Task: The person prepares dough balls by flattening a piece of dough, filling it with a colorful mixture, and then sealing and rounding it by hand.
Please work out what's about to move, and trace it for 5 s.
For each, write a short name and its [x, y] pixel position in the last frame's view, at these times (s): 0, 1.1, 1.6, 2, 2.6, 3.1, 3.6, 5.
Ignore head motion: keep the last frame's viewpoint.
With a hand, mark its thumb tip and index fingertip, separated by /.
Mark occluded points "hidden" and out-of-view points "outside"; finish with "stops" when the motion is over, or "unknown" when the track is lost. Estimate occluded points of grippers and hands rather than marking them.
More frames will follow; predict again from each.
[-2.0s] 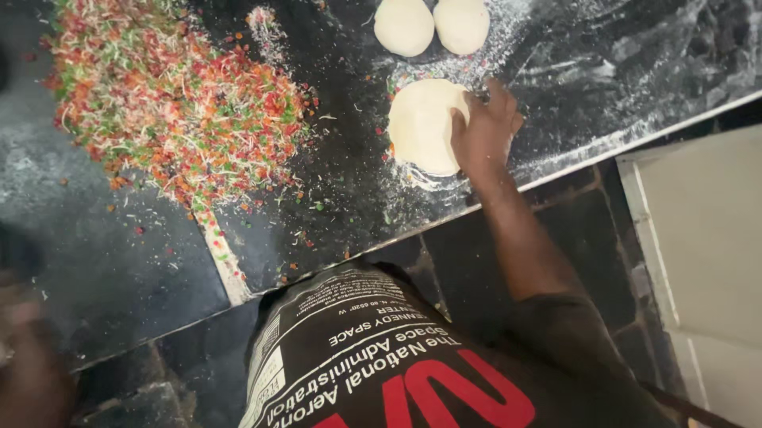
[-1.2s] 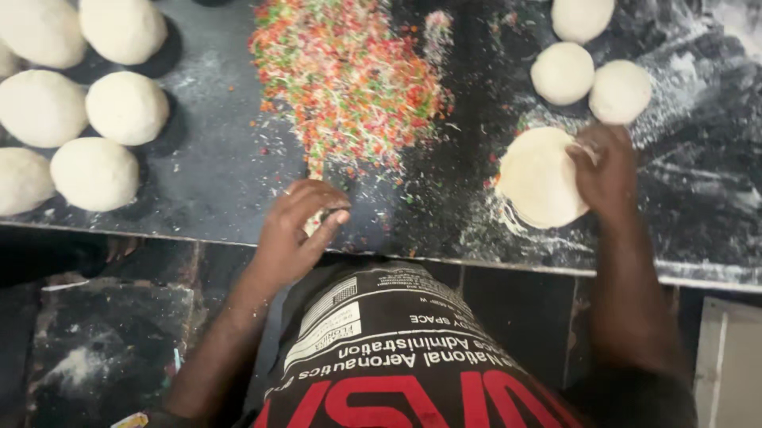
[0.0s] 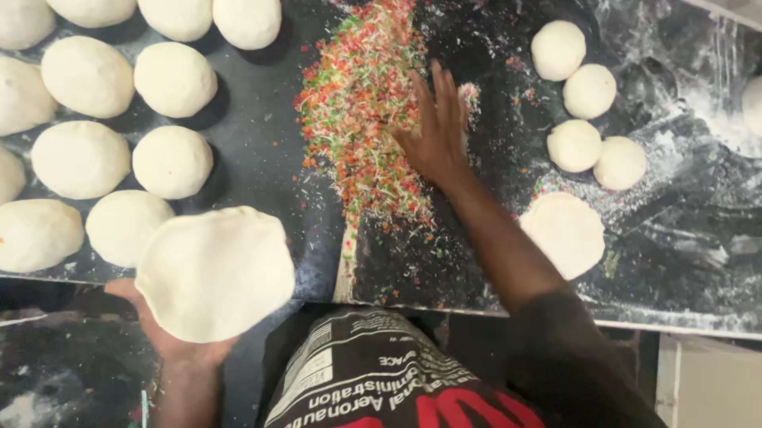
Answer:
flat white dough round: [215, 273] [318, 211] [351, 190] [339, 178] [333, 189] [359, 186] [394, 199] [461, 219]
colorful shredded filling mixture: [367, 113] [392, 114] [382, 109] [378, 118] stops
left hand: [112, 286]/[206, 225] [264, 190]/[328, 167] [303, 165]/[353, 150] [306, 153]/[352, 137] [281, 164]/[335, 147] [308, 154]/[361, 138] [381, 165]/[395, 158] [441, 176]/[456, 173]
right hand: [393, 131]/[416, 77] [396, 168]/[396, 127] [401, 135]/[409, 117] [350, 184]/[350, 150] [391, 146]/[395, 128] [415, 136]/[422, 130] [410, 175]/[414, 167] [461, 199]/[454, 183]

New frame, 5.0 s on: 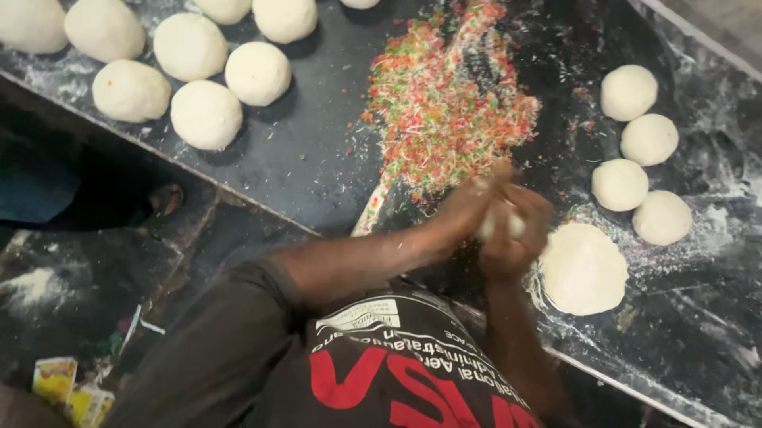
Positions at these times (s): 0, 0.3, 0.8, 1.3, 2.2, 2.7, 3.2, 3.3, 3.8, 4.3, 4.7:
flat white dough round: [501, 221] [482, 211] [467, 205] [344, 179] [368, 163] hidden hidden hidden hidden hidden hidden
flat white dough round: [582, 269] [582, 269] [582, 269] [582, 269] [582, 269] [582, 269] [582, 269] [582, 269] [579, 253] [497, 192] [336, 159]
left hand: [493, 178]/[503, 184] [489, 171]/[505, 184] [458, 168]/[472, 179] [350, 175]/[347, 163] [372, 170]/[351, 131] outside unknown
right hand: [510, 197]/[507, 183] [496, 196]/[497, 170] [469, 199]/[467, 171] [350, 180]/[357, 166] [411, 147]/[363, 153] [450, 200]/[431, 198] [615, 283]/[625, 284] [591, 274]/[612, 275] [595, 278]/[612, 282] [466, 218]/[473, 192] [518, 191]/[538, 178]

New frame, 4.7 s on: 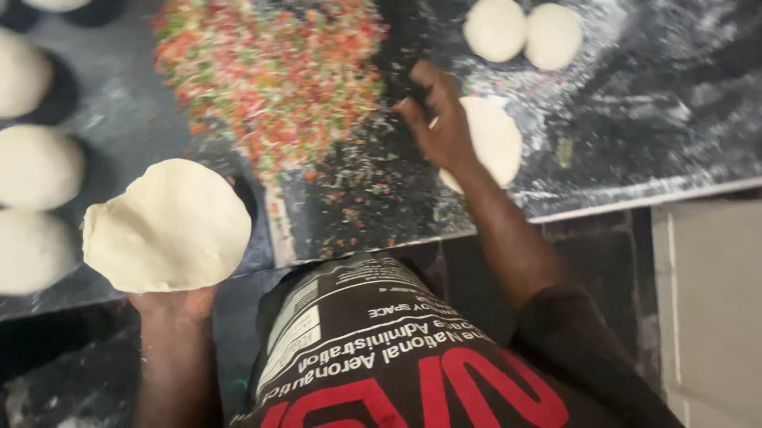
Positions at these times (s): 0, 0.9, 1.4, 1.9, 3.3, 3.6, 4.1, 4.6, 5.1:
flat white dough round: [168, 226] [166, 243] [149, 288] [189, 229] [230, 147] [276, 171] [278, 169] [279, 189] [284, 180]
colorful shredded filling mixture: [274, 74] [286, 100] [292, 113] [274, 107] [235, 105] stops
left hand: [210, 205]/[239, 174] [86, 272]/[113, 218] [87, 299]/[129, 240] [120, 232]/[171, 186] [165, 130]/[228, 86] [257, 120]/[290, 104] [271, 120]/[283, 105] [285, 109]/[323, 107] [310, 96]/[338, 95]

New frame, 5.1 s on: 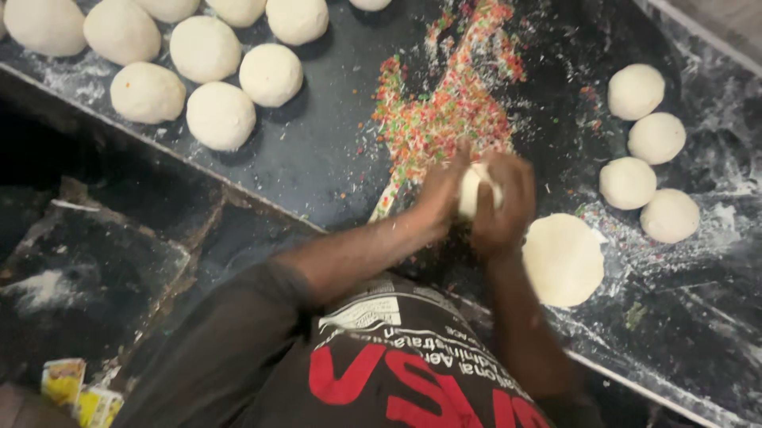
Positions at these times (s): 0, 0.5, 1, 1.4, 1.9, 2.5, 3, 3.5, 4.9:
flat white dough round: [479, 190] [500, 202] [347, 162] [334, 159] [361, 178] [99, 10] outside hidden hidden
flat white dough round: [562, 260] [562, 260] [562, 260] [562, 260] [562, 260] [562, 260] [562, 260] [558, 265] [299, 151]
left hand: [474, 157]/[486, 168] [492, 186]/[496, 178] [357, 165]/[351, 146] [341, 151]/[335, 141] [351, 147]/[358, 130] [137, 36]/[144, 20] outside [380, 213]/[380, 204] [199, 165]/[234, 98]
right hand: [482, 184]/[487, 160] [511, 194]/[501, 166] [353, 168]/[358, 156] [361, 193]/[337, 164] [417, 143]/[378, 141] [468, 183]/[445, 184] [549, 211]/[544, 207] [572, 278]/[590, 275] [384, 185]/[401, 145]

